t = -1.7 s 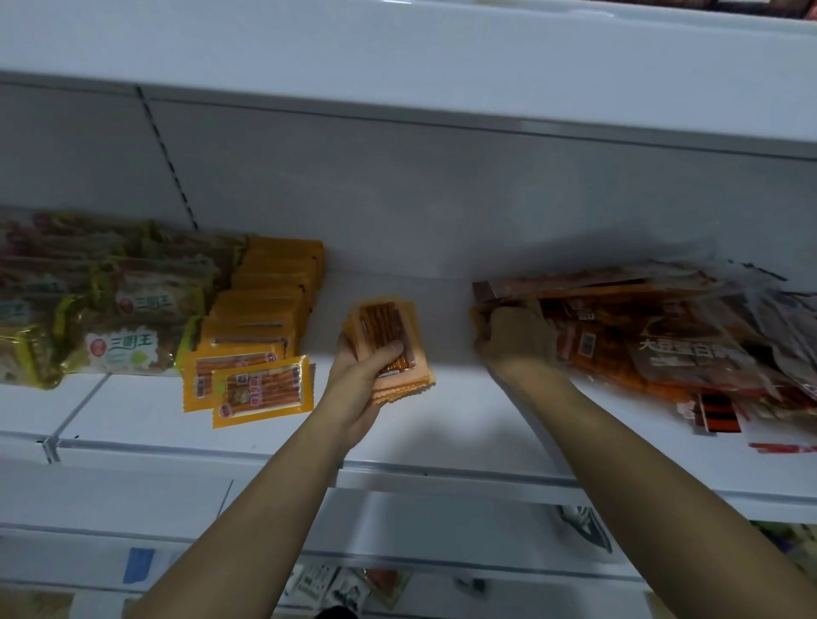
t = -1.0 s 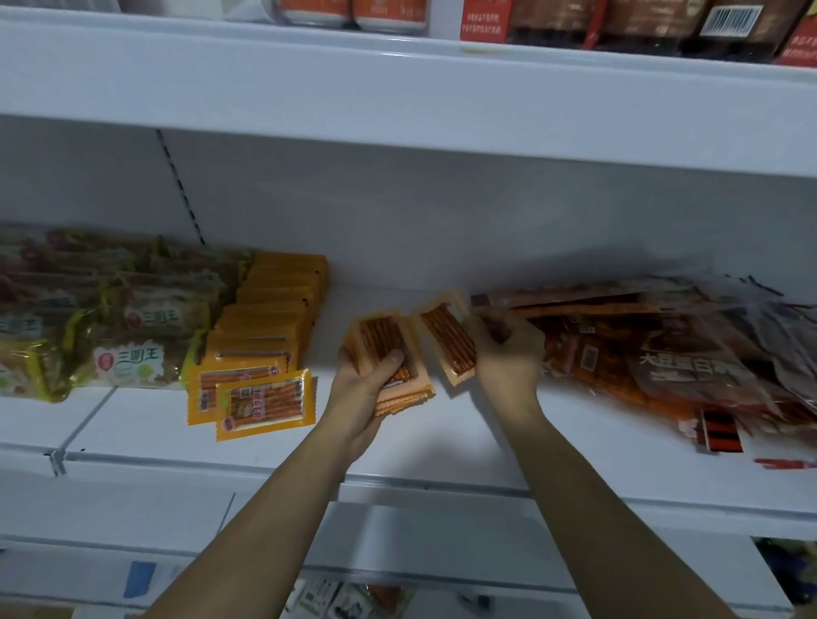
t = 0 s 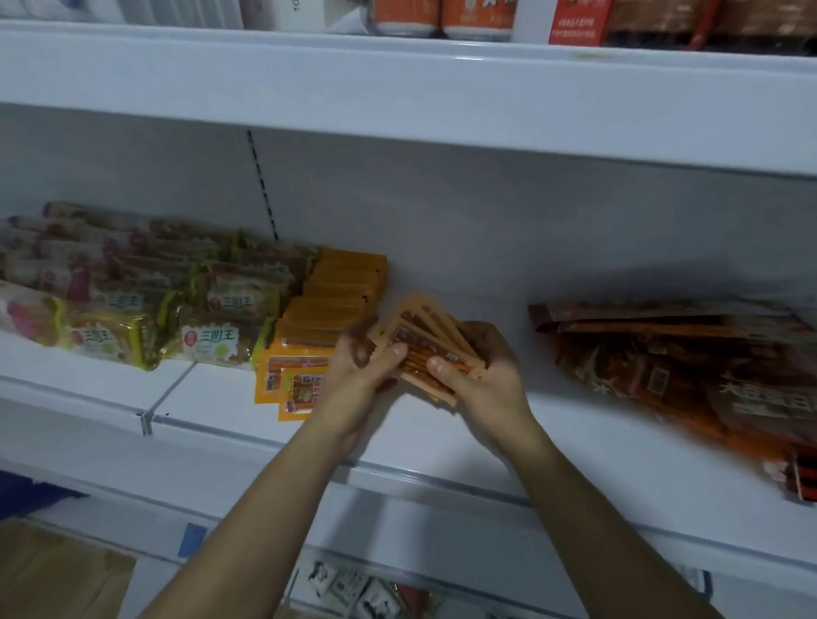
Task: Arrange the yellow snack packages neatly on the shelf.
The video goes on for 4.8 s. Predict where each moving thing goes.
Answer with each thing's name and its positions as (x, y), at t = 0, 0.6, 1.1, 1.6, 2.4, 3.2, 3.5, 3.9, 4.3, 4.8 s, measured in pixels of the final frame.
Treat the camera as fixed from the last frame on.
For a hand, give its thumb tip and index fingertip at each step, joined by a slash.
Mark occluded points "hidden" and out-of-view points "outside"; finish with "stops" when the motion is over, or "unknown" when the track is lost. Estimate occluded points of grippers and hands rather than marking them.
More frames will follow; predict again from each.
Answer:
stack of yellow snack packets: (428, 347) (433, 370) (451, 371) (455, 364) (417, 283) (410, 278) stops
small bunch of yellow snack packets: (304, 392) (304, 392) (304, 392) (304, 392) (304, 392) (304, 392) (304, 392) (283, 375) (272, 364) (284, 360)
left hand: (407, 345)/(393, 323) (423, 332)/(415, 327) (456, 401)/(444, 330) (445, 380)/(448, 325) (420, 326)/(412, 322) (419, 339)/(403, 337) (352, 308)/(355, 298) (286, 384)/(256, 342) (293, 388)/(274, 341) (303, 394)/(293, 348)
right hand: (427, 359)/(450, 332) (434, 405)/(442, 345) (445, 402)/(461, 359) (460, 388)/(462, 333) (427, 301)/(453, 271) (438, 291)/(466, 269) (396, 328)/(408, 308) (335, 391)/(352, 346) (321, 374)/(343, 347) (328, 377)/(347, 339)

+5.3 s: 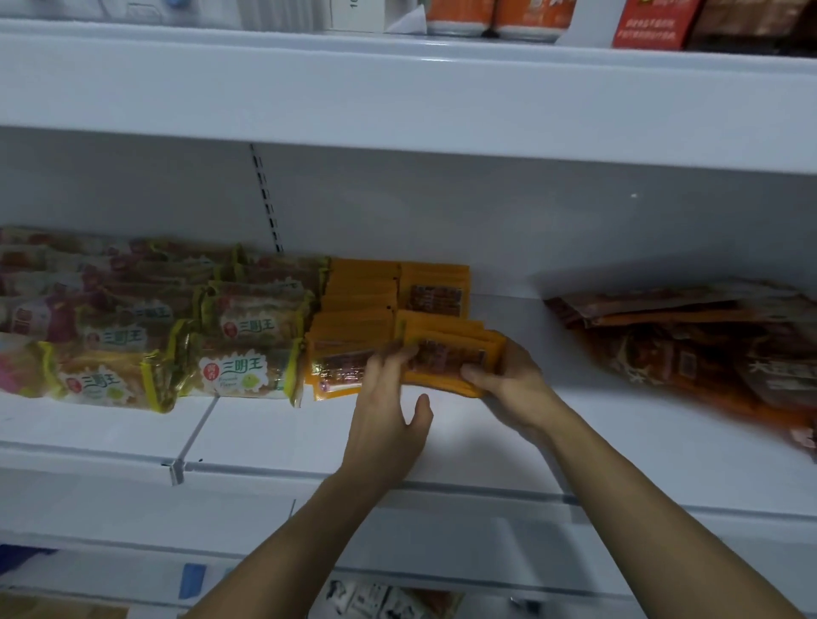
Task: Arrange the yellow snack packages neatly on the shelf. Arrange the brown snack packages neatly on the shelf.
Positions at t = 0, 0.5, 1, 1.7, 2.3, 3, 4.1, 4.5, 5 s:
small bunch of yellow snack packets: (448, 356) (441, 317) (430, 324) (422, 332) (414, 321) stops
yellow snack packet: (347, 369) (347, 369) (347, 369) (347, 369) (348, 354) (434, 344) (429, 346) stops
left hand: (428, 394)/(416, 348) (391, 386)/(394, 381) (384, 391)/(386, 385) (363, 403)/(372, 399) (361, 407)/(368, 408) (370, 399)/(379, 385) (363, 397)/(371, 380) (361, 397)/(369, 383) (363, 400)/(373, 392)
right hand: (457, 374)/(461, 343) (452, 325)/(463, 301) (446, 327)/(457, 316) (438, 335)/(450, 314) (373, 359)/(370, 327) (458, 338)/(455, 334) (432, 389)/(425, 374) (419, 402)/(416, 384) (429, 401)/(424, 387)

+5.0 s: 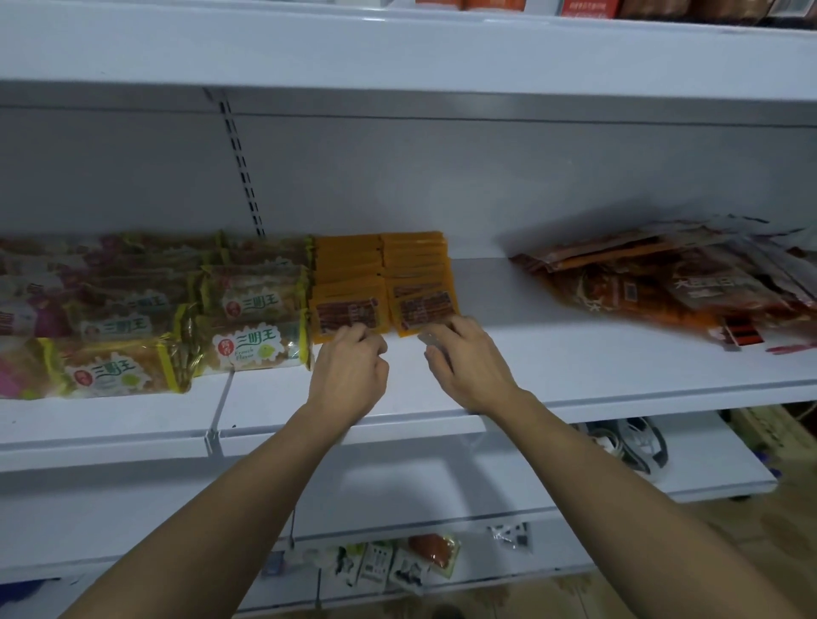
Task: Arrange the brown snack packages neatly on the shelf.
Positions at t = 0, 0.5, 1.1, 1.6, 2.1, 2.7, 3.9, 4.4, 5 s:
yellow snack packet: (424, 308) (406, 313) stops
brown snack package: hidden (609, 247) (643, 242) (578, 230) (525, 274) (555, 242) (547, 302) (554, 306) (554, 306)
brown snack package: hidden hidden hidden (633, 248) (633, 248) (633, 248) (636, 250) (662, 243) (583, 274)
left hand: (372, 356)/(379, 349) (508, 304)/(506, 284) (582, 274)/(578, 253) (514, 240)/(523, 256) (501, 290)/(493, 279) (483, 261)/(506, 255) (539, 295)/(541, 284) (541, 255)/(550, 248) (542, 244)/(527, 244)
right hand: (433, 347)/(425, 338) (586, 322)/(574, 300) (614, 319)/(612, 287) (599, 247)/(607, 237) (536, 287)/(535, 280) (577, 249)/(566, 252) (605, 282)/(606, 264) (641, 240)/(643, 250) (604, 262)/(602, 233)

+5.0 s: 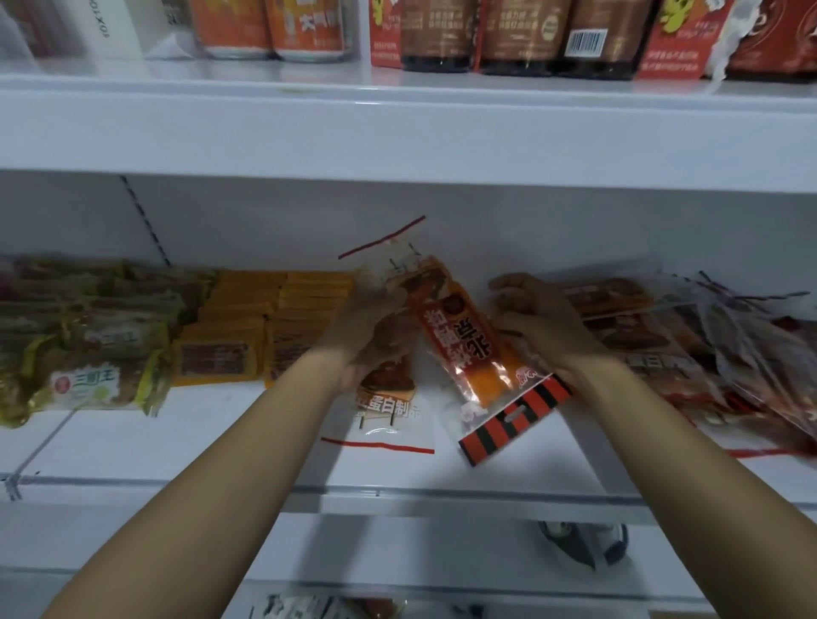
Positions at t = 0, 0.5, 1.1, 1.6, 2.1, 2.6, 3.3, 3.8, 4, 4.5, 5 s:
brown snack package: (449, 338) (387, 288) (394, 354) (385, 366) (390, 411) stops
brown snack package: (600, 297) (600, 297) (600, 297) (600, 297) (600, 297) (605, 296) (478, 320) (404, 368) (403, 353) (413, 339) (390, 342)
left hand: (407, 300)/(405, 296) (368, 308)/(363, 300) (362, 346)/(363, 339) (366, 353)/(354, 356) (450, 318)/(441, 329) (549, 311)/(551, 310) (431, 298)/(431, 303) (379, 347)/(366, 342) (407, 314)/(405, 294) (358, 290)/(367, 291) (355, 317)/(355, 314)
right hand: (492, 324)/(488, 291) (437, 317)/(438, 305) (434, 298)/(432, 300) (411, 354)/(415, 345) (514, 335)/(511, 317) (598, 345)/(603, 333) (495, 314)/(489, 302) (439, 308)/(430, 266) (422, 315)/(441, 325) (428, 300)/(435, 303) (429, 343)/(429, 343)

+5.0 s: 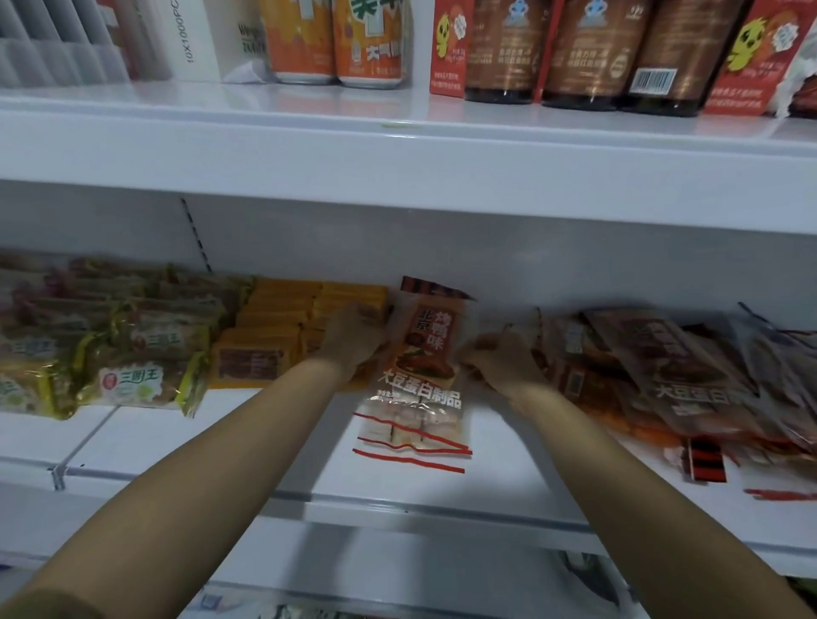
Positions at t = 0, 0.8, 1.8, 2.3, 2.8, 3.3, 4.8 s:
brown snack package: (424, 357) (422, 376) stops
yellow snack packet: hidden hidden (534, 361) (533, 364) (525, 354) (408, 345) (323, 370)
brown snack package: (670, 368) (670, 368) (708, 372) (671, 370) (700, 367) (681, 361) (681, 361)
left hand: (389, 331)/(388, 328) (475, 334)/(474, 339) (645, 377)/(629, 371) (593, 356)/(579, 361) (506, 357)/(508, 353) (376, 355)/(367, 334) (313, 392)/(316, 398)
right hand: (461, 360)/(460, 360) (562, 350)/(566, 344) (681, 366)/(701, 333) (692, 343)/(711, 328) (603, 337)/(593, 335) (430, 334)/(434, 337) (356, 378)/(359, 386)

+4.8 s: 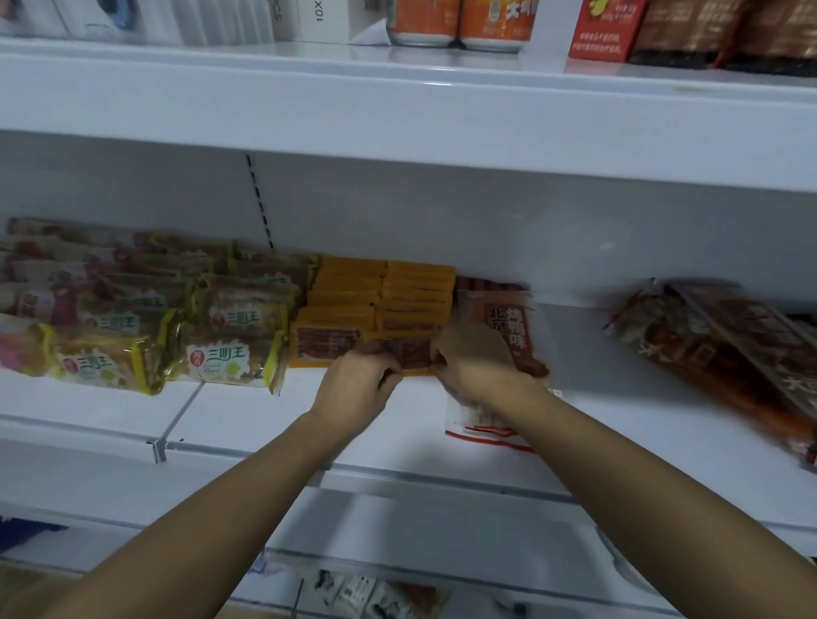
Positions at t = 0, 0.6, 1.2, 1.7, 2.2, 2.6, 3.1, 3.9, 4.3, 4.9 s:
brown snack package: (504, 351) (516, 362) (550, 356) (550, 356) (550, 356) (550, 356) hidden hidden hidden hidden
brown snack package: (760, 342) (760, 342) (765, 358) (672, 348) (562, 341) (556, 344) (556, 344) (556, 344) (556, 344) hidden
brown snack package: hidden hidden hidden (743, 337) (743, 337) (743, 337) (728, 340) (581, 333) (522, 337) (498, 349)
left hand: (393, 372)/(396, 379) (460, 339)/(458, 339) (721, 333)/(753, 351) (627, 318)/(597, 320) (499, 313)/(499, 319) (476, 314)/(476, 333) (667, 328)/(673, 333) (639, 345)/(663, 316) (543, 327)/(537, 329) (492, 296)/(470, 335)
right hand: (437, 360)/(440, 368) (534, 327)/(533, 336) (774, 326)/(784, 310) (673, 321)/(683, 314) (566, 326)/(576, 327) (554, 326)/(562, 324) (728, 338)/(702, 341) (691, 350)/(687, 344) (591, 321)/(604, 298) (555, 317)/(559, 307)

